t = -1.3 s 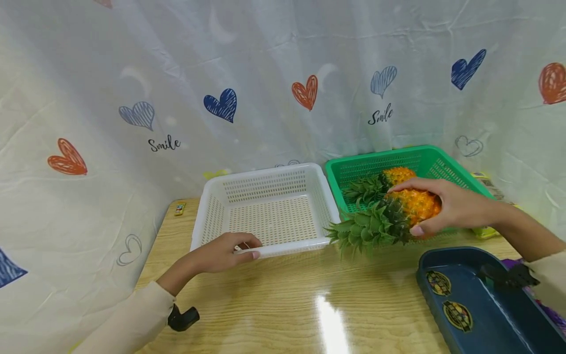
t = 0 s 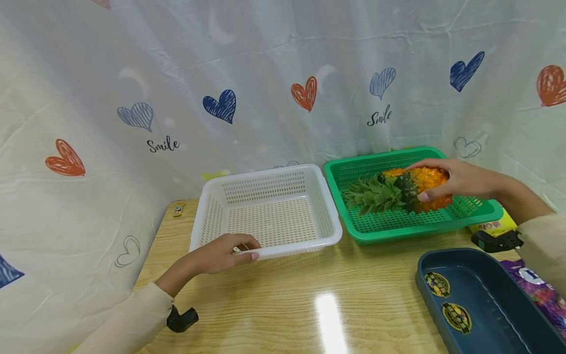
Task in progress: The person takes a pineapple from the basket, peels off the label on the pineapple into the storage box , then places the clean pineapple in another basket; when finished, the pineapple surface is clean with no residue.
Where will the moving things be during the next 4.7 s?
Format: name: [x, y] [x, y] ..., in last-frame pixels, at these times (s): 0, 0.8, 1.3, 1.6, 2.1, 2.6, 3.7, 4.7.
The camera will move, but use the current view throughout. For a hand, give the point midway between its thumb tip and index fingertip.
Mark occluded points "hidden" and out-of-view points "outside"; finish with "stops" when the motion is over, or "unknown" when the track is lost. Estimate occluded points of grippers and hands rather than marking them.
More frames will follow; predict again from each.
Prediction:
orange pineapple with green crown: [420, 190] [420, 187] [420, 189] [418, 193] [417, 197] [414, 204] [414, 211] [414, 211]
right hand: [413, 182] [412, 177] [414, 178] [411, 180] [409, 185] [405, 191] [402, 198] [399, 173]

